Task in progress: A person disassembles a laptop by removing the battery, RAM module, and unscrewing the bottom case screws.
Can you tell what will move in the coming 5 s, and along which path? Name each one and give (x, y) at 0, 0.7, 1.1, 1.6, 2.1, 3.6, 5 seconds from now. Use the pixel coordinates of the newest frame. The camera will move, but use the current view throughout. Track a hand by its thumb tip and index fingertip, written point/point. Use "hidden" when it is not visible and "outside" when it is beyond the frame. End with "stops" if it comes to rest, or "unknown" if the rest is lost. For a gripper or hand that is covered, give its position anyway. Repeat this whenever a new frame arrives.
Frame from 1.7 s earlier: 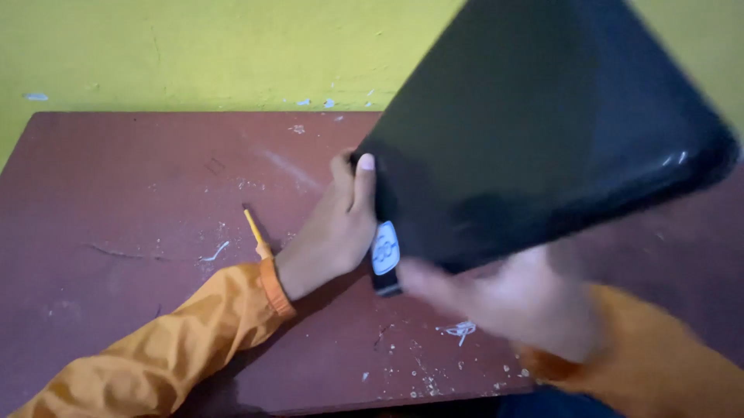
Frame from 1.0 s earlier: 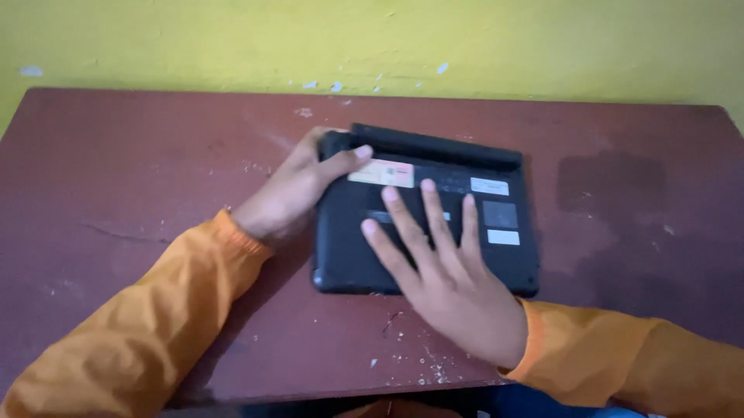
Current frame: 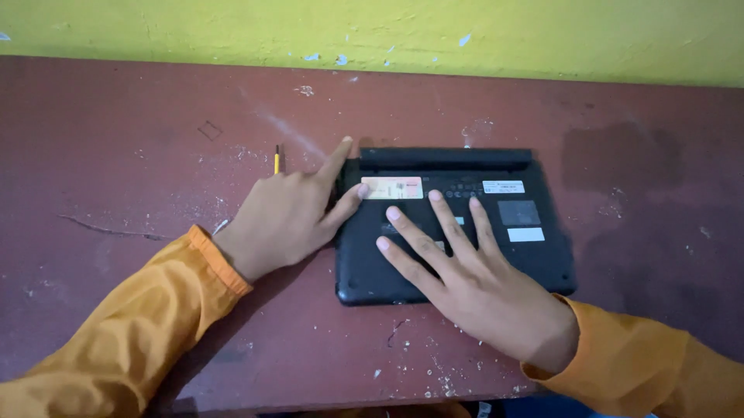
black laptop battery: (446, 158) (448, 162) (447, 157) (444, 159) (443, 160) (442, 157) (430, 89)
left hand: (361, 192)/(352, 140) (371, 173)/(364, 159) (370, 170)/(366, 152) (366, 170)/(380, 156) (364, 175)/(368, 157) (367, 173)/(366, 162) (348, 104)/(344, 64)
right hand: (433, 267)/(383, 242) (413, 301)/(385, 253) (408, 307)/(383, 246) (534, 168)/(509, 156) (520, 178)/(501, 154) (501, 176)/(551, 165) (506, 104)/(514, 67)

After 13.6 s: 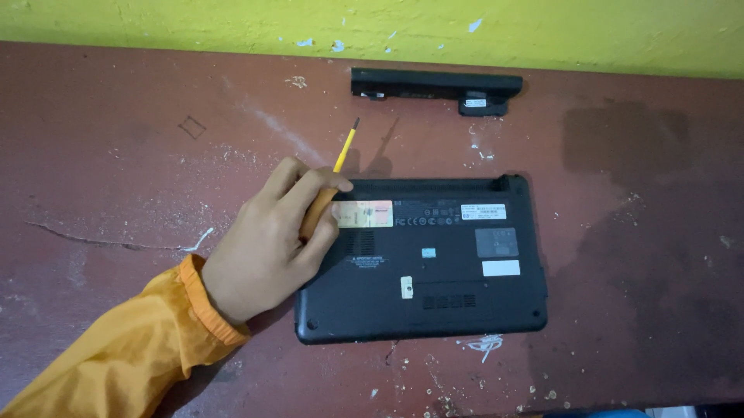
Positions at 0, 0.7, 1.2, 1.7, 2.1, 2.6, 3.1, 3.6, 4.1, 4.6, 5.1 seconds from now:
yellow screwdriver with red cap: (327, 195) (321, 197) (306, 181) (488, 222) (537, 190) (549, 250) (558, 272) (551, 278) (552, 270) (574, 272) (566, 281)
left hand: (337, 209)/(348, 186) (352, 238)/(339, 178) (328, 206)/(330, 147) (495, 271)/(448, 228) (547, 247)/(488, 216) (501, 289)/(519, 287) (504, 296)/(525, 288) (521, 309)/(557, 264) (534, 309)/(509, 279) (526, 308)/(539, 295) (522, 306)/(542, 291)

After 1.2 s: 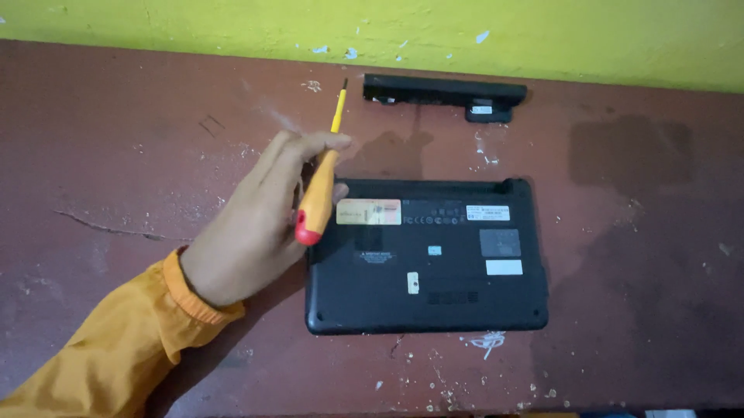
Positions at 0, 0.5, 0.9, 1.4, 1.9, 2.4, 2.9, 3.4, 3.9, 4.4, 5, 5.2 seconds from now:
yellow screwdriver with red cap: (324, 174) (496, 215) (542, 188) (552, 246) (560, 267) (554, 271) (555, 264) (576, 266) (568, 274) (564, 280) (562, 277) (565, 265)
left hand: (344, 199)/(349, 143) (503, 260)/(458, 221) (550, 242)/(495, 212) (505, 283)/(523, 282) (508, 290)/(529, 282) (525, 302)/(560, 259) (538, 302)/(513, 273) (530, 301)/(542, 289) (526, 299)/(545, 285) (533, 303)/(530, 287) (519, 296)/(530, 279) (525, 295)/(526, 278)

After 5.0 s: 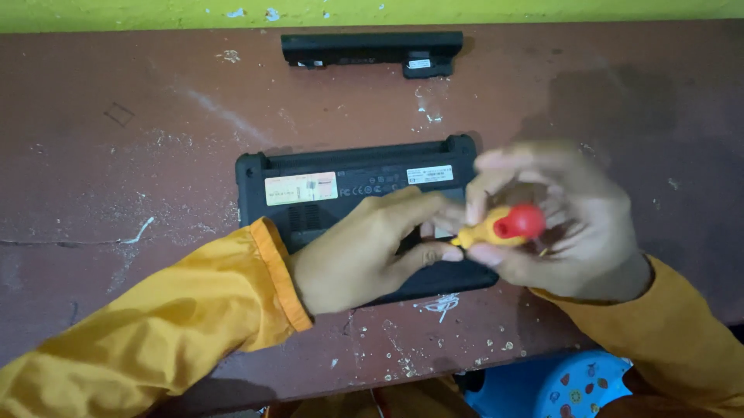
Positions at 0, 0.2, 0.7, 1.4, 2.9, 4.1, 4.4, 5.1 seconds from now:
yellow screwdriver with red cap: (488, 231) (489, 218) (502, 213) (483, 218) (467, 176) (354, 247) (388, 228) (374, 232)
left hand: (455, 255)/(462, 236) (458, 254)/(459, 236) (402, 281)/(408, 231) (388, 312)/(344, 254) (359, 324)/(369, 287) (349, 290)/(357, 230) (382, 272)/(376, 249) (374, 272)/(371, 252)
right hand: (473, 247)/(480, 200) (479, 249)/(472, 206) (469, 230)/(465, 162) (500, 238)/(489, 194) (441, 199)/(469, 101) (375, 240)/(344, 242) (354, 273)/(320, 222) (348, 277)/(330, 226)

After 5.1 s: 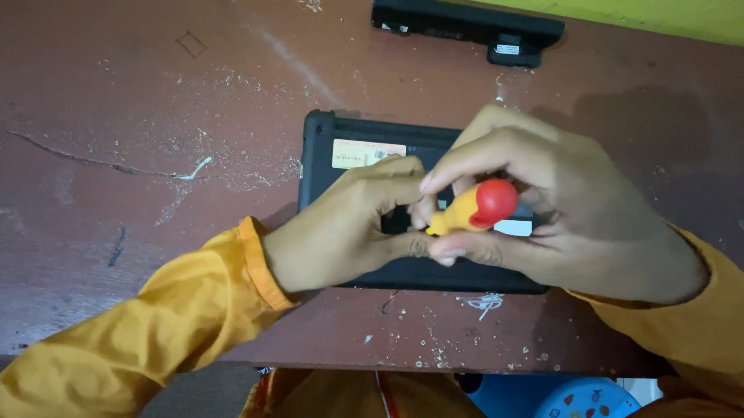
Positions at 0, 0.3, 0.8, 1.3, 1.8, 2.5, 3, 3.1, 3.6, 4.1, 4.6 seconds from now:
yellow screwdriver with red cap: (462, 212) (466, 218) (476, 225) (548, 138) (479, 227) (450, 226) (467, 228) (467, 226) (448, 229) (455, 235) (452, 226)
left hand: (442, 255)/(446, 234) (449, 260)/(443, 239) (444, 245)/(447, 244) (402, 237)/(410, 229) (395, 226)/(408, 201) (394, 225)/(380, 196) (394, 228)/(375, 205) (394, 228)/(375, 205) (387, 222)/(374, 199) (391, 251)/(390, 192) (391, 297)/(428, 162)
right hand: (434, 254)/(429, 196) (468, 243)/(447, 177) (466, 241)/(430, 238) (514, 194)/(499, 170) (436, 225)/(415, 238) (418, 224)/(417, 246) (420, 234)/(416, 249) (416, 240)/(417, 247) (419, 235)/(421, 251) (429, 283)/(429, 256) (416, 263)/(422, 250)

